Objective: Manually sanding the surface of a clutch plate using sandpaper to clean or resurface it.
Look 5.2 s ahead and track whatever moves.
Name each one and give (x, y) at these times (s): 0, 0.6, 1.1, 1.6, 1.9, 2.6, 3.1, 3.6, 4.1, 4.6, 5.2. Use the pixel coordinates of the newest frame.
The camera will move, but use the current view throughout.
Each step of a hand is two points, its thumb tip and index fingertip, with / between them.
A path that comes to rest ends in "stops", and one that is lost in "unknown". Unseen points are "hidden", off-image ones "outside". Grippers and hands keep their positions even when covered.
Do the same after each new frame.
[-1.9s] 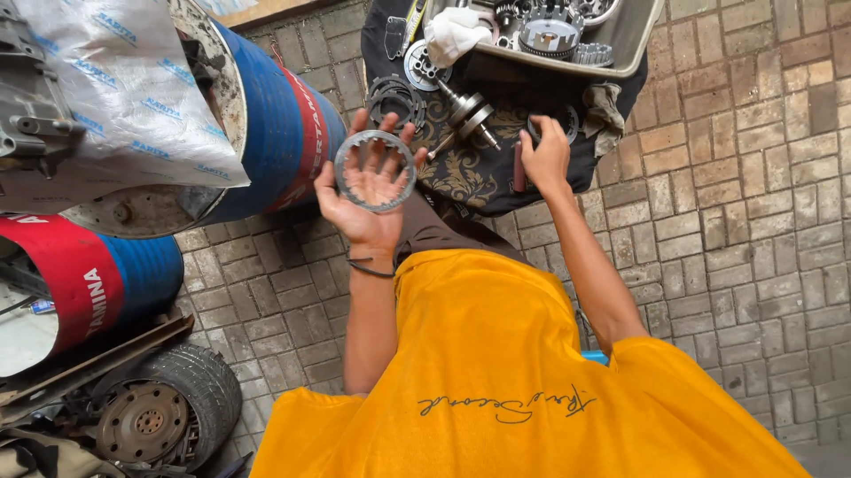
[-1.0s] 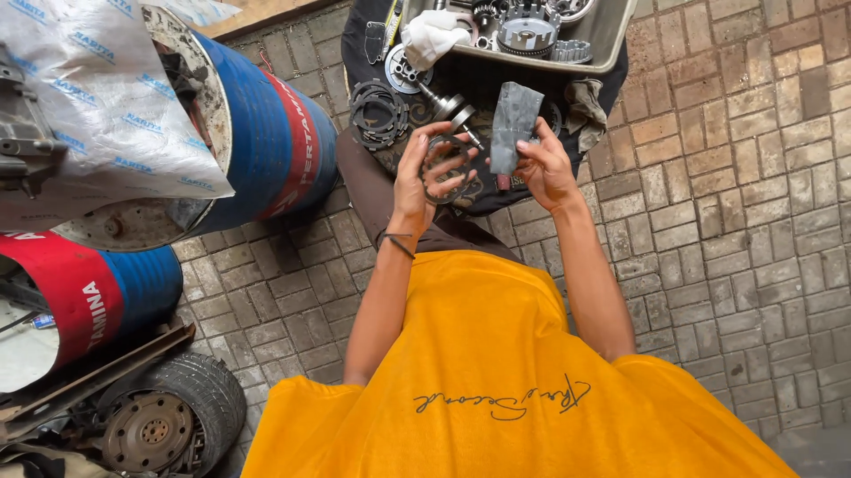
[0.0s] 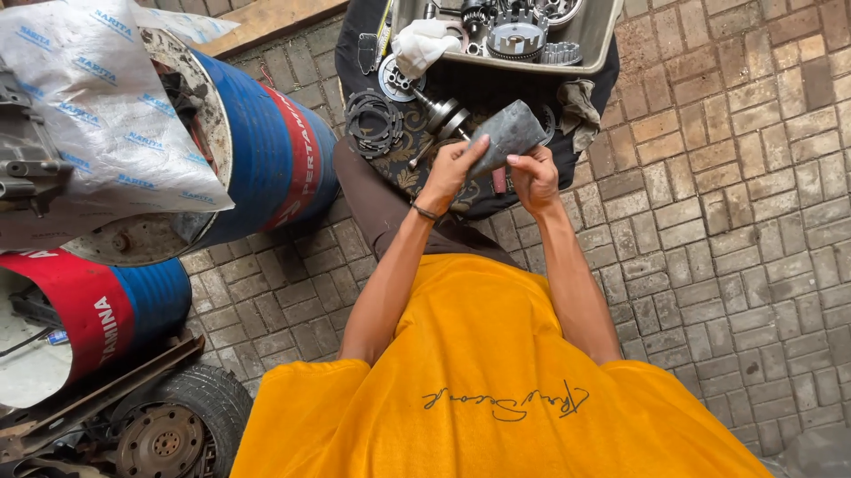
grey sandpaper sheet: (507, 135) (503, 170) (494, 160) (502, 160) (497, 157) (581, 132) (545, 133) (532, 145) (521, 149) (512, 154) (511, 148)
left hand: (484, 142)/(487, 158) (498, 148)/(500, 148) (493, 137)/(499, 139) (489, 121)/(494, 126) (486, 122)/(484, 126) (427, 129)/(419, 125) (526, 143)/(519, 121) (496, 142)/(503, 139) (507, 162)/(500, 145) (495, 150)/(494, 144) (504, 161)/(497, 142)
right hand: (512, 156)/(506, 144) (502, 154)/(507, 139) (502, 139)/(506, 140) (489, 129)/(492, 136) (491, 129)/(499, 135) (598, 101)/(593, 107) (562, 120)/(565, 120) (537, 149)/(546, 137) (516, 157)/(527, 155) (513, 156)/(527, 152) (509, 146)/(529, 141)

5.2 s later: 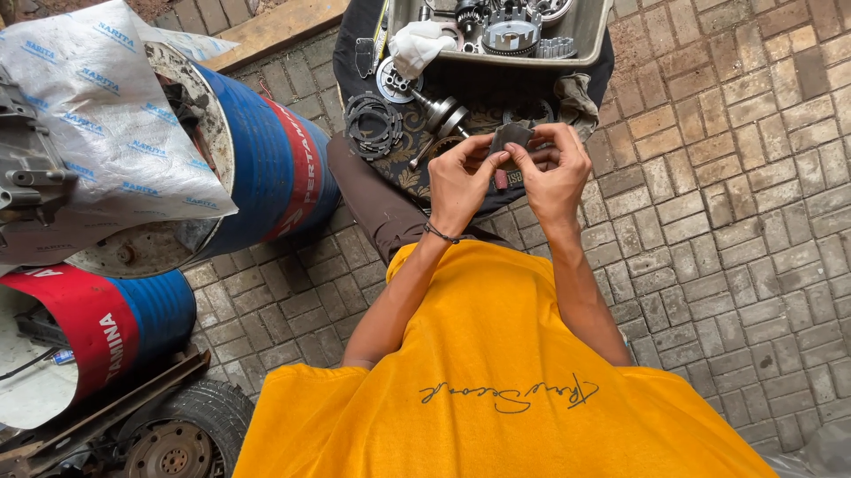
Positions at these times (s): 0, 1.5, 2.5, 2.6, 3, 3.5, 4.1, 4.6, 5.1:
grey sandpaper sheet: (512, 142) (492, 128) (469, 115) (468, 113) (468, 104) (479, 112) (486, 98) (495, 83) (481, 57)
left hand: (506, 155)/(498, 136) (483, 134)/(481, 137) (454, 115)/(462, 125) (452, 113)/(460, 122) (457, 106)/(457, 116) (474, 118)/(465, 131) (496, 101)/(488, 101) (506, 71)/(503, 70) (480, 55)/(494, 56)
right hand: (510, 140)/(529, 134) (502, 137)/(503, 138) (490, 127)/(486, 133) (486, 128)/(484, 128) (496, 115)/(487, 117) (484, 129)/(491, 136) (498, 118)/(513, 116) (527, 92)/(532, 89) (518, 48)/(524, 42)

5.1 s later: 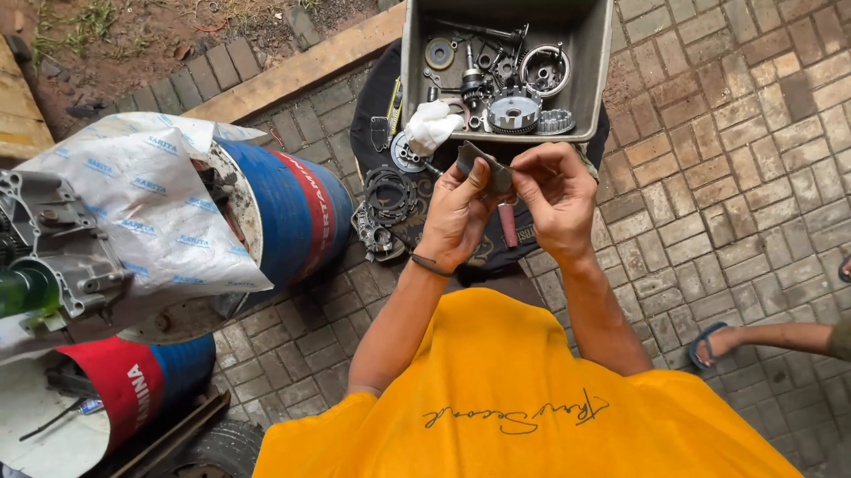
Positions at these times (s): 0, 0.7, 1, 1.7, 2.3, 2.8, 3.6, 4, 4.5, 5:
toothed steel clutch plate ring: hidden hidden hidden hidden hidden hidden (463, 217) (480, 185) (453, 197) (447, 217)
grey sandpaper sheet: (484, 170) (476, 186) (477, 194) (476, 199) (477, 202) (485, 200) (512, 199) (511, 194) (544, 201) (499, 240)
left hand: (483, 163)/(494, 161) (486, 187)/(481, 181) (492, 193)/(488, 191) (485, 196)/(486, 190) (471, 210)/(465, 209) (479, 212)/(472, 208) (460, 209)/(455, 205) (463, 189)/(466, 189) (416, 176)/(443, 157) (425, 210)/(438, 185)
right hand: (516, 169)/(521, 165) (495, 205)/(512, 205) (501, 205)/(507, 198) (495, 211)/(501, 212) (482, 209)/(488, 205) (497, 191)/(501, 194) (510, 201)/(514, 195) (508, 194)/(510, 187) (537, 198)/(545, 186) (485, 245)/(482, 235)

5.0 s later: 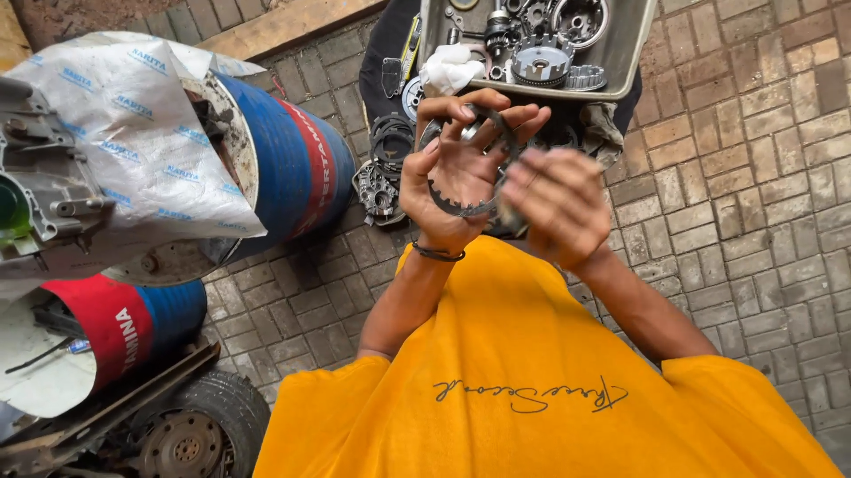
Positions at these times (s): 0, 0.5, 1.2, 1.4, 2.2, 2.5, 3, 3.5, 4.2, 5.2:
toothed steel clutch plate ring: (468, 159) (456, 161) (454, 177) (453, 181) (463, 194) (458, 199) (456, 200) (454, 198) (438, 210) (445, 213)
grey sandpaper sheet: (521, 193) (508, 182) (511, 182) (509, 202) (489, 246) (493, 256) (503, 228) (500, 238) (503, 253) (481, 259)
left hand: (444, 151)/(462, 120) (432, 157)/(453, 122) (432, 168)/(447, 137) (428, 177)/(441, 146) (422, 166)/(463, 145) (420, 166)/(453, 147) (416, 176)/(456, 139) (422, 177)/(447, 139) (403, 201)/(410, 187) (402, 201)/(416, 191)
right hand: (505, 198)/(503, 186) (511, 187)/(491, 178) (505, 186)/(501, 178) (501, 214)/(482, 208) (484, 257)/(472, 256) (485, 248)/(482, 255) (510, 245)/(494, 222) (495, 248)/(478, 238) (494, 234)/(491, 241) (487, 254)/(469, 249)

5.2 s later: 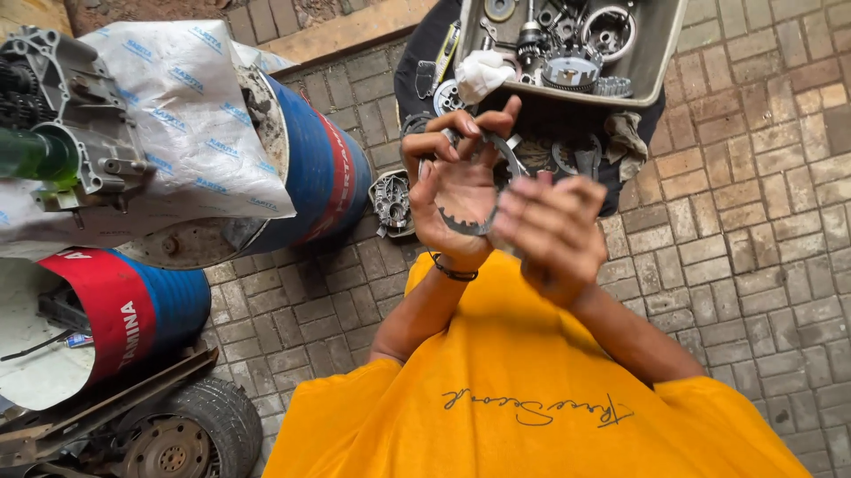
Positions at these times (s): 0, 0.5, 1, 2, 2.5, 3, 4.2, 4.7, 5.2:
grey sandpaper sheet: (505, 232) (498, 247) (587, 171) (512, 200) (515, 206) (502, 228) (534, 203) (559, 186) (534, 221)
left hand: (436, 167)/(449, 158) (434, 148)/(455, 148) (424, 120)/(459, 139) (430, 140)/(466, 123) (439, 135)/(481, 112) (439, 148)/(460, 121) (453, 160)/(481, 124) (460, 164)/(500, 133) (460, 158)/(518, 125)
right hand: (511, 227)/(493, 222) (496, 245)/(486, 245) (582, 170)/(582, 167) (517, 210)/(502, 192) (517, 218)/(500, 209) (511, 244)/(494, 232) (524, 212)/(521, 203) (541, 217)/(535, 211) (525, 241)/(517, 241)

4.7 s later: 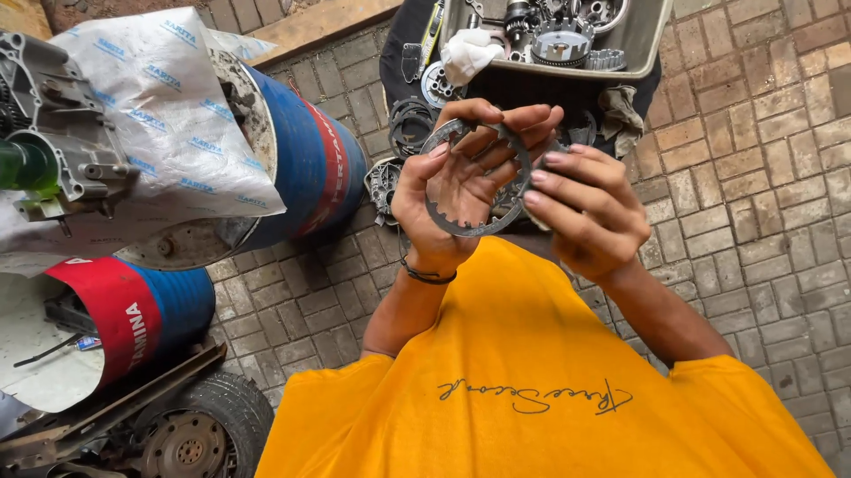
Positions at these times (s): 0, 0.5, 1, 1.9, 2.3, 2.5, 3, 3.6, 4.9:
toothed steel clutch plate ring: (475, 177) (478, 177) (481, 179) (483, 191) (486, 197) (486, 195) (486, 192) (486, 180) (482, 167)
grey sandpaper sheet: (548, 173) (524, 209) (501, 244) (569, 202) (538, 227) (521, 241) (532, 225) (513, 227) (644, 132)
left hand: (445, 154)/(485, 120) (446, 147)/(503, 111) (451, 146)/(508, 116) (457, 159)/(524, 132) (467, 167)/(531, 140) (468, 164)/(532, 140) (466, 163)/(529, 131) (463, 150)/(523, 118) (451, 142)/(490, 98)
right hand: (531, 205)/(525, 199) (515, 231)/(508, 230) (497, 257)/(498, 259) (560, 216)/(561, 218) (522, 234)/(524, 241) (516, 250)/(514, 261) (523, 229)/(524, 233) (502, 238)/(505, 243) (654, 123)/(662, 112)

